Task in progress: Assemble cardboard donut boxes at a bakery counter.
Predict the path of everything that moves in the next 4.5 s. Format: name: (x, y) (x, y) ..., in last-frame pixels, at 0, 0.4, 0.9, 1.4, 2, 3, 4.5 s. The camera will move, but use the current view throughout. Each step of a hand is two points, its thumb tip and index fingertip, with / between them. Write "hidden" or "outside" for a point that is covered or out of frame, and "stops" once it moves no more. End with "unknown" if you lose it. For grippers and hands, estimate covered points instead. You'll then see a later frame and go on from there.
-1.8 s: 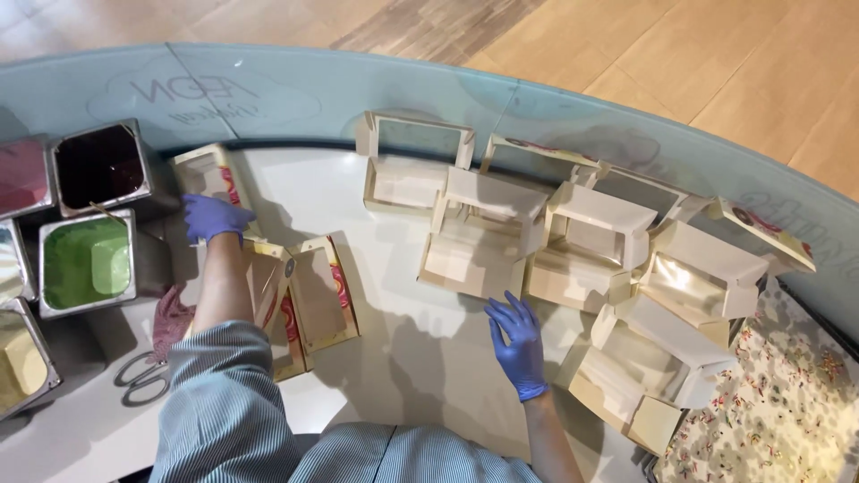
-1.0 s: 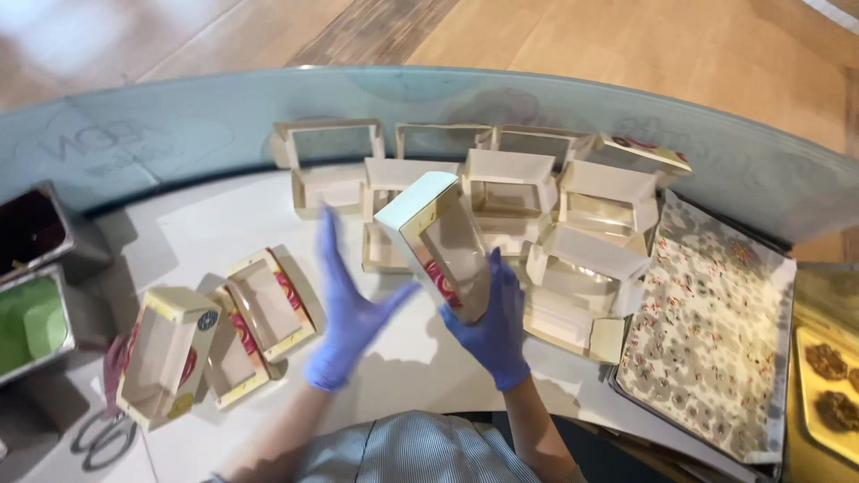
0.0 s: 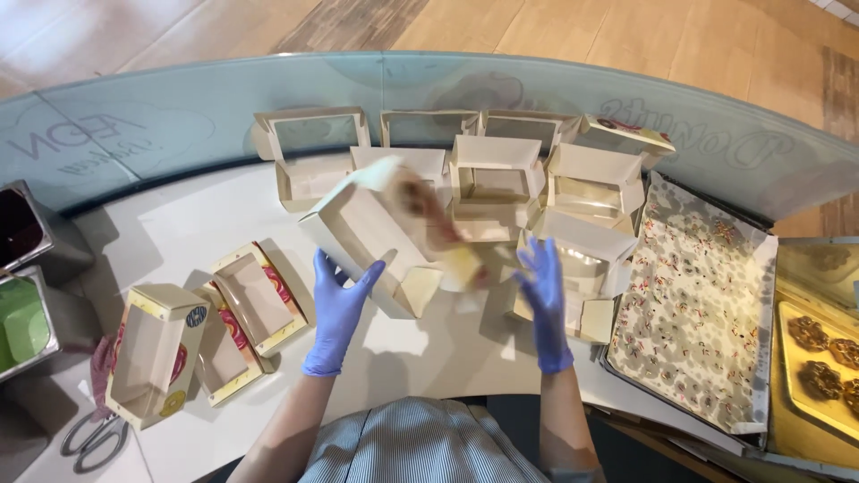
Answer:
cardboard donut box with window lid: (383, 239) (418, 254) (412, 304) (419, 303) (412, 313) (423, 302) (359, 242)
left hand: (381, 267)/(347, 245) (413, 299)/(378, 264) (371, 288)/(376, 264) (366, 288)/(365, 264) (416, 323)/(416, 292) (394, 309)/(369, 263) (315, 283)/(277, 260)
right hand: (506, 286)/(532, 240) (453, 320)/(475, 272) (457, 320)/(462, 288) (480, 285)/(454, 292) (459, 293)/(461, 291) (462, 308)/(454, 300) (403, 253)/(415, 226)

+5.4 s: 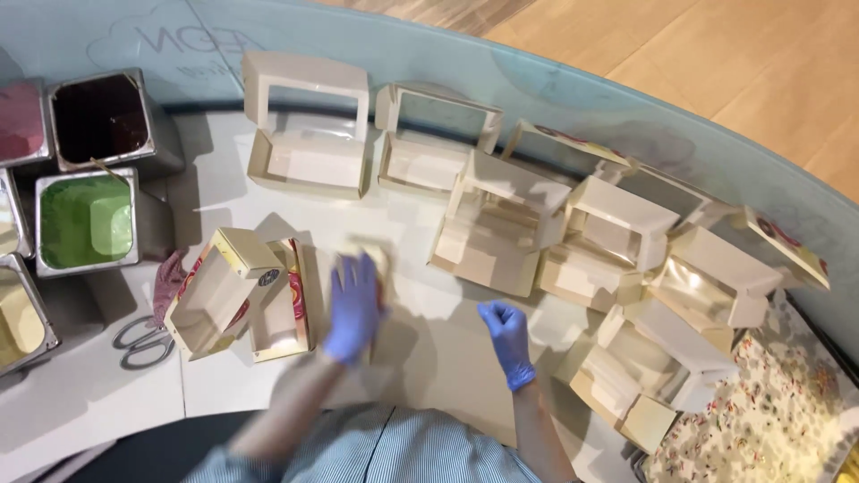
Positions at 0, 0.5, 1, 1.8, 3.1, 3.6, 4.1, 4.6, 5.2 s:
cardboard donut box with window lid: (362, 288) (432, 359) (494, 344) (492, 342) (512, 359) (503, 374) (517, 393) (541, 351) (542, 357)
left hand: (384, 309)/(359, 255) (424, 376)/(428, 339) (500, 362)/(476, 309) (492, 364)/(475, 314) (461, 340)/(461, 305) (485, 368)/(500, 339) (490, 375)/(506, 348) (474, 334)/(461, 293) (481, 355)/(470, 311)
right hand: (482, 307)/(496, 327) (436, 399)/(455, 337) (489, 384)/(525, 347) (480, 379)/(516, 322) (576, 355)/(542, 341) (549, 351)/(572, 332) (521, 388)/(517, 378) (564, 376)/(630, 360) (557, 373)/(590, 351)

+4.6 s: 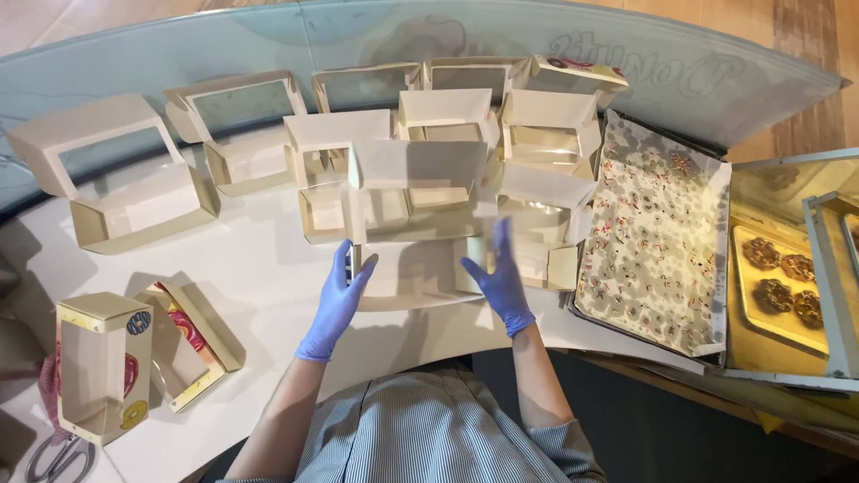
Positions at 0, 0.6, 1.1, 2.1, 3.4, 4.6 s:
cardboard donut box with window lid: (416, 239) (432, 248) (450, 247) (390, 180) stops
cardboard donut box with window lid: (103, 366) (103, 366) (103, 366) (103, 366) (369, 250) (391, 244)
left hand: (372, 265)/(350, 239) (383, 277)/(359, 246) (408, 284)/(377, 256) (253, 262)/(207, 250) (384, 282)/(341, 231) (275, 259)/(253, 218)
right hand: (461, 260)/(504, 219) (469, 269)/(485, 236) (469, 257)/(484, 238) (479, 306)/(478, 298) (396, 301)/(412, 240) (421, 286)/(439, 237)

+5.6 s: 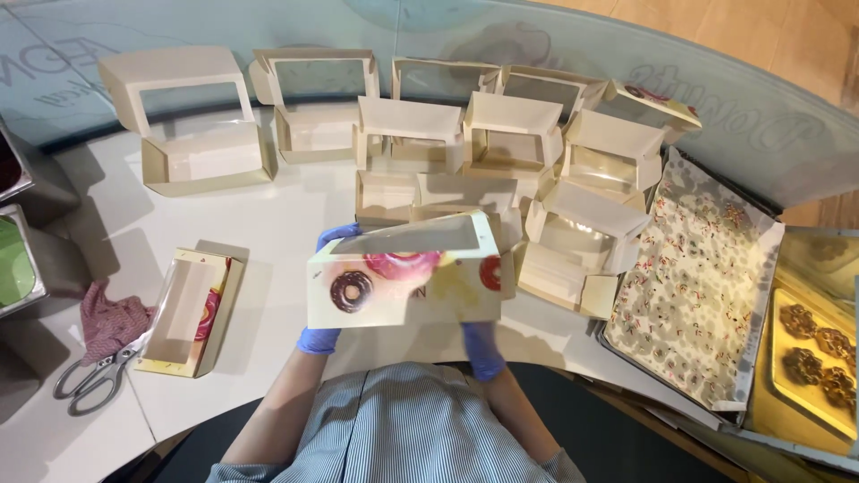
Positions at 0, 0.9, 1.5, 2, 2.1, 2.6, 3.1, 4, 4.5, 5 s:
cardboard donut box with window lid: (405, 272) (433, 261) (413, 285) (423, 259) (428, 255) (443, 246) (431, 241) (484, 244) (334, 183) (286, 191)
left hand: (372, 272)/(357, 234) (379, 256)/(363, 228) (395, 291)/(409, 274) (394, 271)/(403, 247) (388, 255)/(358, 220) (382, 258)/(377, 247) (365, 248)/(363, 244) (442, 302)/(417, 250) (262, 220)/(266, 210) (227, 212)/(211, 204)
right hand: (446, 303)/(458, 274) (492, 260)/(476, 265) (439, 297)/(438, 274) (460, 278)/(445, 266) (468, 270)/(456, 258) (490, 279)/(501, 253) (472, 291)/(494, 252) (522, 260)/(544, 245) (512, 260)/(522, 228) (503, 264)/(509, 234)

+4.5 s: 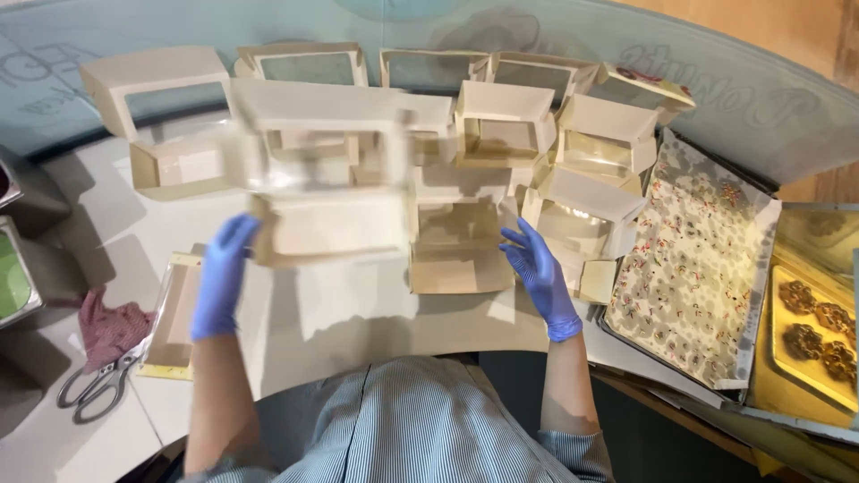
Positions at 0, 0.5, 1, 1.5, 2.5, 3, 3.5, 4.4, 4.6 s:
cardboard donut box with window lid: (325, 185) (270, 191) stops
cardboard donut box with window lid: (174, 315) (174, 315) (174, 315) (209, 304) (618, 316) (677, 405) (626, 466) (491, 346) (436, 326)
left hand: (254, 228)/(257, 217) (218, 220)/(202, 213) (208, 238)/(189, 219) (259, 319)/(196, 264) (577, 352)/(561, 274) (609, 392)/(596, 322) (573, 452)/(572, 389) (432, 303)/(408, 228) (394, 302)/(399, 244)
right hand: (508, 254)/(517, 221) (499, 259)/(503, 228) (504, 260)/(505, 233) (483, 265)/(480, 237) (575, 360)/(634, 337) outside/(733, 475) outside (539, 372)/(553, 352) (495, 333)/(503, 309)

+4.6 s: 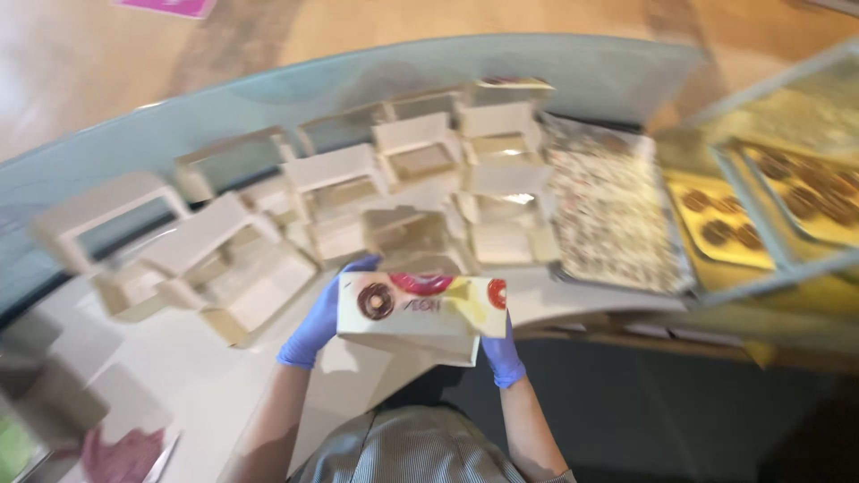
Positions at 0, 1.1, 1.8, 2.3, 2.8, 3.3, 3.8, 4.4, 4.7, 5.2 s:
cardboard donut box with window lid: (419, 311) (259, 310) (245, 290) (141, 315) (95, 345) (52, 378) stops
left hand: (375, 304)/(363, 254) (280, 321)/(272, 312) (247, 319)/(241, 294) (128, 385)/(130, 399) (90, 403)/(82, 416) (128, 433)/(128, 431) outside outside outside outside
right hand: (473, 305)/(474, 283) (305, 279)/(307, 239) (331, 290)/(333, 247) (319, 286)/(308, 263) (333, 306)/(323, 299) (324, 333)/(312, 330) (249, 434)/(241, 429) outside outside outside

